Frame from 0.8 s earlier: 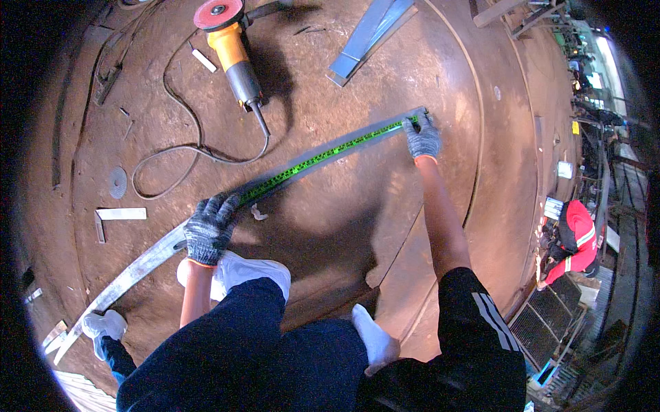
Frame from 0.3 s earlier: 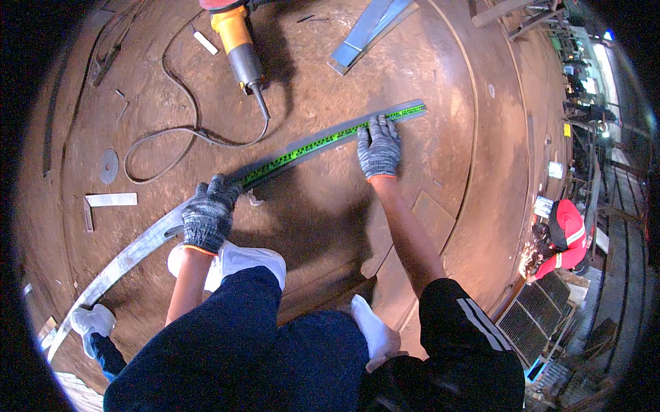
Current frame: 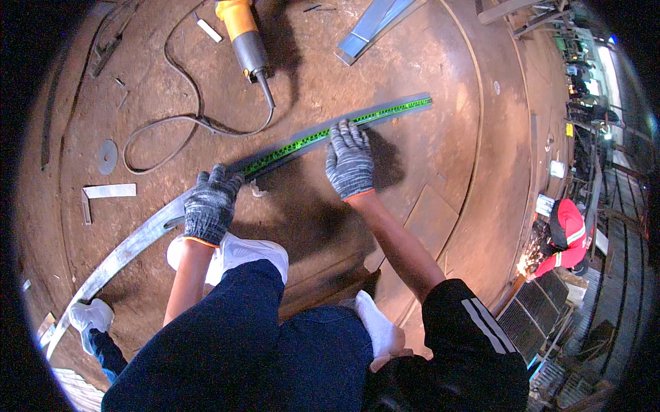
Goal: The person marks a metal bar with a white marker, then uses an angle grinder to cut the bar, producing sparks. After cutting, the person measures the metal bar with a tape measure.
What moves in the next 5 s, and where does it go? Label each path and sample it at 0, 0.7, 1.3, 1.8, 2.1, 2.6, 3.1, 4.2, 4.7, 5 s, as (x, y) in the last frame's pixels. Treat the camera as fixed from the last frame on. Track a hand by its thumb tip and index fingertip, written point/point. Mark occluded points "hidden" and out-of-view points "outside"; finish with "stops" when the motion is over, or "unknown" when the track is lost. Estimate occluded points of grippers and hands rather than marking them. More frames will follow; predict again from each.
white chalk marker: (209, 30) (209, 30) (209, 30) (209, 30) (209, 30) (209, 30) (209, 30) (209, 30) (208, 22) (199, 47)
green tape measure: (315, 137) (320, 135) (319, 136) (325, 133) (338, 130) (318, 134) (322, 137) (320, 136) (281, 158) (290, 151)
left hand: (224, 193)/(233, 179) (227, 194)/(236, 178) (224, 188)/(235, 169) (230, 184)/(247, 166) (223, 190)/(238, 170) (220, 194)/(238, 171) (226, 192)/(245, 170) (224, 191)/(229, 171) (237, 190)/(241, 166) (235, 189)/(233, 165)
right hand: (330, 146)/(336, 126) (283, 192)/(282, 159) (277, 185)/(271, 162) (282, 184)/(279, 161) (277, 187)/(272, 164) (335, 131)/(343, 117) (419, 103)/(423, 97) (343, 29)/(344, 26) (210, 43)/(212, 41) (199, 39)/(202, 39)

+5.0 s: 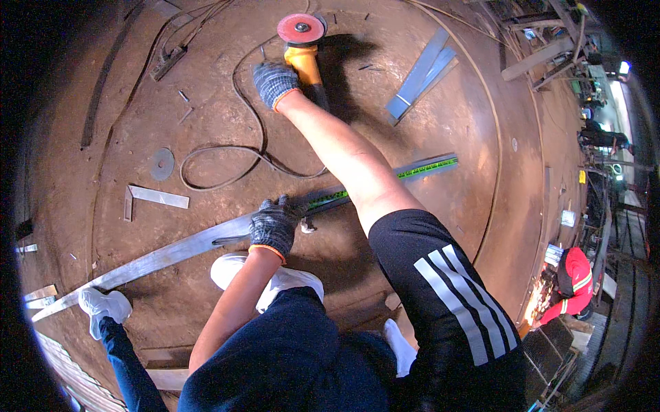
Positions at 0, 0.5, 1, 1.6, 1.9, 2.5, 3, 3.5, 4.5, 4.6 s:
white chalk marker: (262, 83) (247, 130) (233, 121) (386, 156) (393, 174) (345, 187) (335, 182) (340, 172) (343, 168) (357, 155)
green tape measure: (335, 196) (351, 192) (327, 199) (356, 188) (360, 185) (383, 179) (380, 179) (379, 178) (339, 196) (346, 190)
right hand: (262, 76)/(263, 75) (268, 110)/(270, 97) (234, 133)/(242, 128) (392, 164)/(378, 139) (395, 178)/(386, 170) (340, 194)/(334, 182) (328, 185)/(327, 181) (335, 171)/(335, 171) (333, 169)/(334, 165) (351, 154)/(351, 152)

